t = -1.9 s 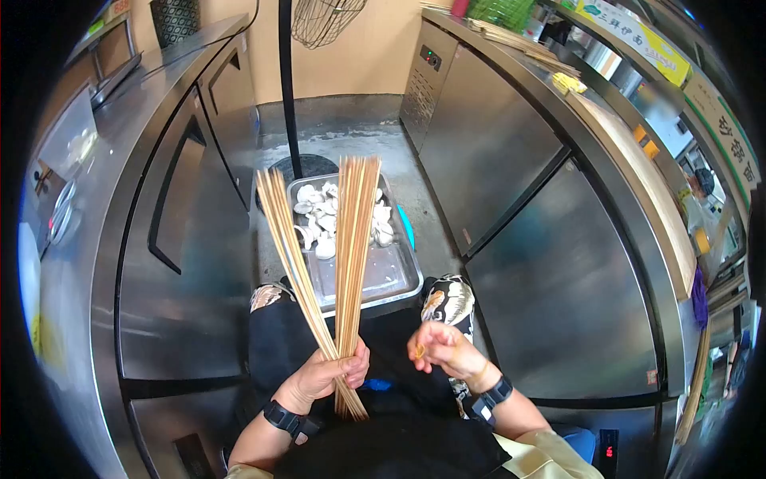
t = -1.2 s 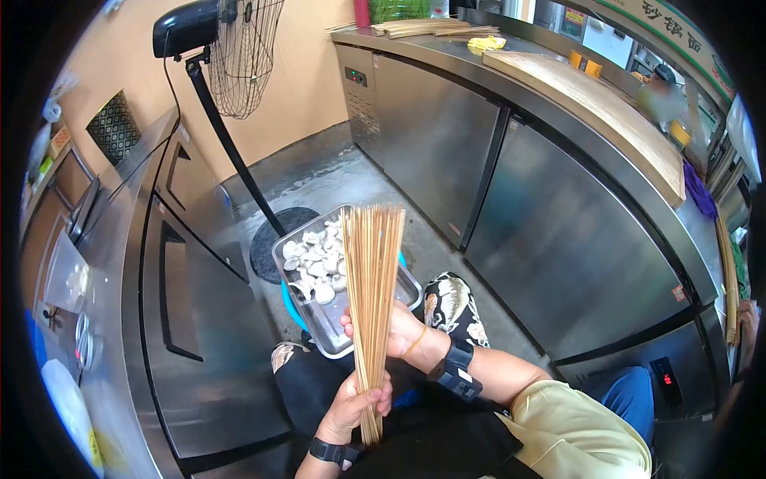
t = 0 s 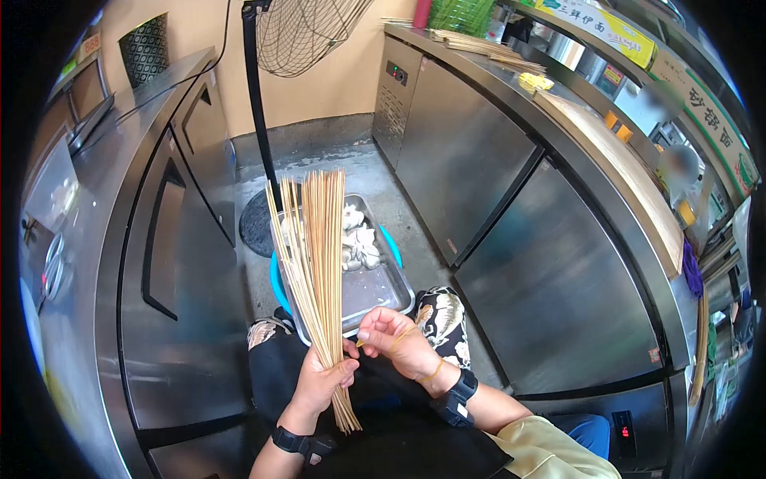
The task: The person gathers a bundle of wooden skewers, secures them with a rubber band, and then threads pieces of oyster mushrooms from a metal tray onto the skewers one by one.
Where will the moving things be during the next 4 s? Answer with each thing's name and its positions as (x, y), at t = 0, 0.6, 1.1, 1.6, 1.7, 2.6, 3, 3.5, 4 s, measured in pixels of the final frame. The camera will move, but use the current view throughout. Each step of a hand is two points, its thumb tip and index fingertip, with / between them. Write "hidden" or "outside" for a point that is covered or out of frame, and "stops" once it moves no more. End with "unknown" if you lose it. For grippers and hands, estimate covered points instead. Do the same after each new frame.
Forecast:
large bundle of wooden skewers: (323, 302) (323, 307) (338, 312) (344, 314) (346, 314) (334, 311) (302, 282) (309, 276) (337, 303)
single wooden skewer: hidden hidden hidden hidden hidden (520, 198) (347, 344) (342, 298) (383, 315)
yellow rubber band: (359, 344) (342, 367) (356, 391) (360, 392) (361, 392) hidden hidden hidden hidden
left hand: (357, 362)/(346, 346) (353, 370)/(341, 353) (363, 393)/(357, 375) (370, 397)/(363, 379) (370, 398)/(363, 379) (359, 381)/(353, 366) (329, 315)/(328, 308) (338, 339)/(339, 329) (368, 378)/(366, 368)
right hand: (362, 333)/(364, 331) (345, 360)/(347, 357) (368, 269)/(370, 249) (379, 268)/(381, 260) (380, 269)/(382, 262) (606, 151)/(599, 148) (371, 378)/(359, 372) (353, 405)/(344, 399) (375, 283)/(383, 264)

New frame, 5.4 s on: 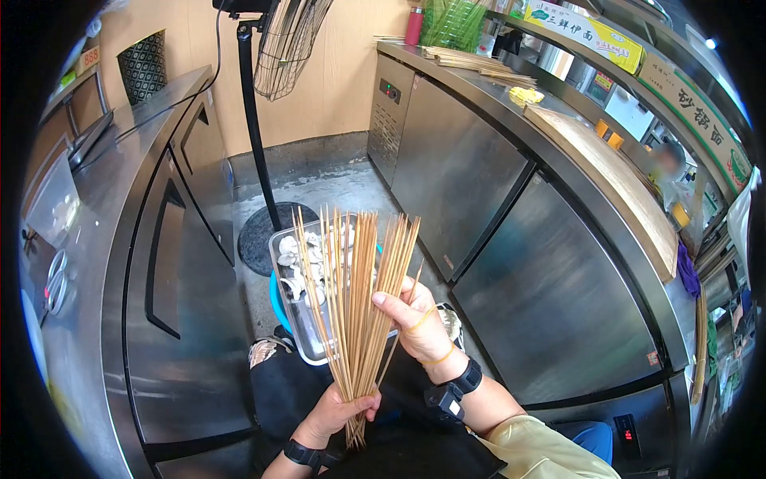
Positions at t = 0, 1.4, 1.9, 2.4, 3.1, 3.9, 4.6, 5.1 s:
small bunch of wooden skewers: hidden (418, 262) (507, 266) (423, 290) (430, 297) (434, 292) (433, 290) (438, 287)
right hand: (377, 297)/(368, 281) (426, 246)/(420, 245) (520, 203)/(506, 196) (382, 271)/(389, 261) (397, 273)/(396, 269) (398, 276)/(391, 265) (397, 275)/(402, 271) (405, 279)/(407, 277)

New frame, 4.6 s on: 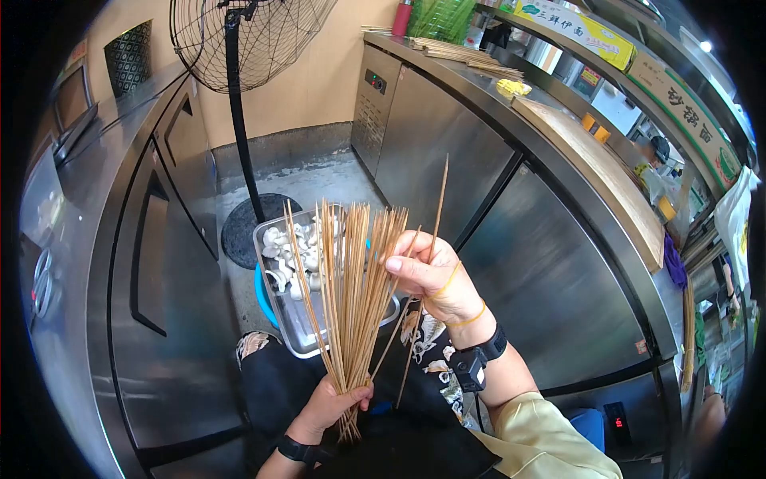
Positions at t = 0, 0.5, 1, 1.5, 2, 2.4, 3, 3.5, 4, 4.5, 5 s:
small bunch of wooden skewers: (426, 278) (432, 274) (478, 230) (524, 209) (440, 182) (442, 217) (448, 224) (438, 223) (446, 224) (443, 220) (446, 225)
right hand: (389, 263)/(395, 259) (397, 267)/(399, 265) (548, 138)/(536, 142) (520, 105)/(504, 103) (410, 181)/(403, 166) (398, 244)/(414, 214) (409, 247)/(420, 222) (411, 237)/(414, 219) (406, 230)/(414, 220) (410, 231)/(420, 222) (411, 233)/(407, 217)

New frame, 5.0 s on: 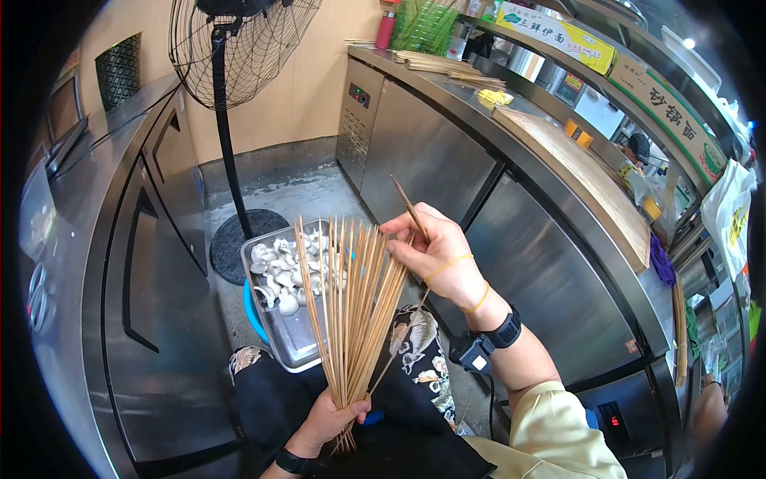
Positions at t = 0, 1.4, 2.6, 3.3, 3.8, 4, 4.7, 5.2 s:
large bundle of wooden skewers: (354, 332) (356, 332) (347, 333) (320, 332) (323, 309) (320, 307) (309, 300) (311, 326)
single wooden skewer: (385, 369) (388, 368) (379, 363) (349, 361) (348, 348) (348, 341) (347, 321) (347, 328)
small bunch of wooden skewers: (427, 239) (433, 246) (508, 236) (417, 307) (602, 233) hidden hidden hidden
yellow rubber band: hidden hidden hidden hidden hidden hidden (346, 356) (345, 372)
left hand: (367, 402)/(366, 397) (369, 403)/(368, 396) (362, 398)/(361, 391) (344, 385)/(342, 376) (348, 378)/(350, 383) unknown
right hand: (393, 248)/(389, 233) (395, 253)/(396, 248) (545, 169)/(519, 169) (405, 388)/(400, 401) (606, 225)/(593, 214) unknown

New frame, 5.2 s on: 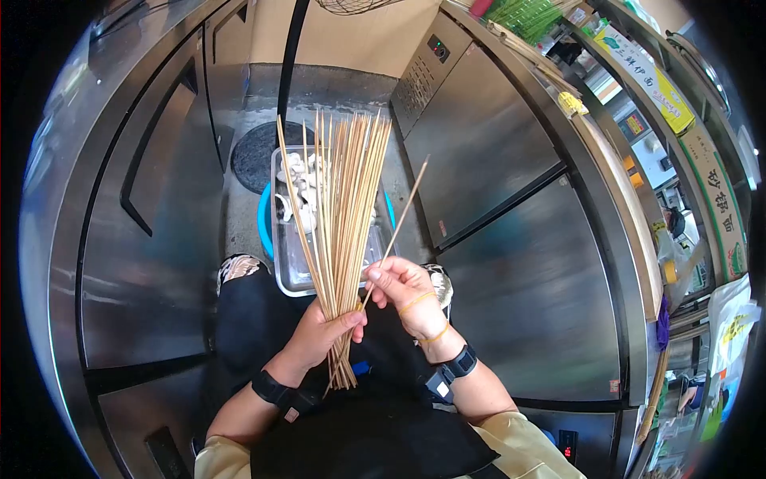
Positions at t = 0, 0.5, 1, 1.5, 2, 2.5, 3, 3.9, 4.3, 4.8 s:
large bundle of wooden skewers: (340, 251) (337, 255) (359, 263) (349, 265) (337, 268) (335, 272) (328, 271) (346, 269) (344, 274) (350, 274)
single wooden skewer: (379, 266) (397, 261) hidden hidden hidden hidden hidden hidden hidden hidden
yellow rubber band: (360, 313) (355, 313) (366, 321) (362, 323) (355, 317) (359, 317) (364, 325) (385, 304) (413, 293) (386, 293)
right hand: (377, 269)/(370, 270) (390, 269)/(384, 266) (367, 278)/(379, 281) (373, 284)/(376, 279) (360, 320)/(361, 307) (358, 317)/(357, 313) (379, 313)/(374, 320) (402, 288)/(378, 256) (402, 268)/(410, 228) (366, 273)/(355, 269)

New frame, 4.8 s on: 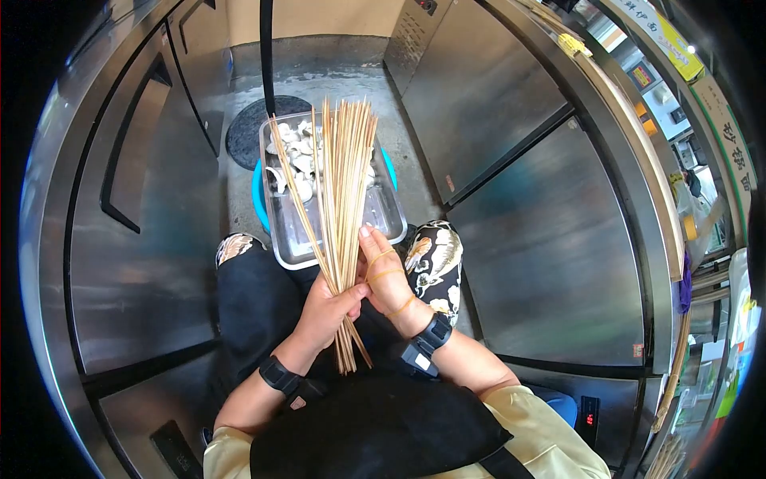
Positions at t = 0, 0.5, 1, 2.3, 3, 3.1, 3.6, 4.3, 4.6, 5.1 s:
large bundle of wooden skewers: (340, 239) (363, 230) (407, 237) (385, 228) (334, 240) (351, 242) (337, 249) (333, 250) (356, 244) (522, 169)
single wooden skewer: hidden hidden hidden hidden hidden hidden hidden (285, 258) (222, 231) (461, 159)
left hand: (366, 285)/(359, 272) (376, 294)/(379, 280) (391, 327)/(395, 314) (205, 182)/(256, 139) (274, 195)/(288, 154) (257, 191)/(264, 143) (230, 174)/(223, 147) (191, 170)/(188, 162) (111, 148)/(112, 138) (261, 197)/(262, 194)
right hand: (359, 236)/(348, 233) (365, 281)/(355, 246) (415, 227)/(377, 207) (369, 300)/(381, 295) (361, 337)/(369, 327) (364, 338)/(371, 327) (365, 343)/(366, 332) (359, 339)/(364, 332) (373, 325)/(380, 318) (467, 192)/(466, 189)

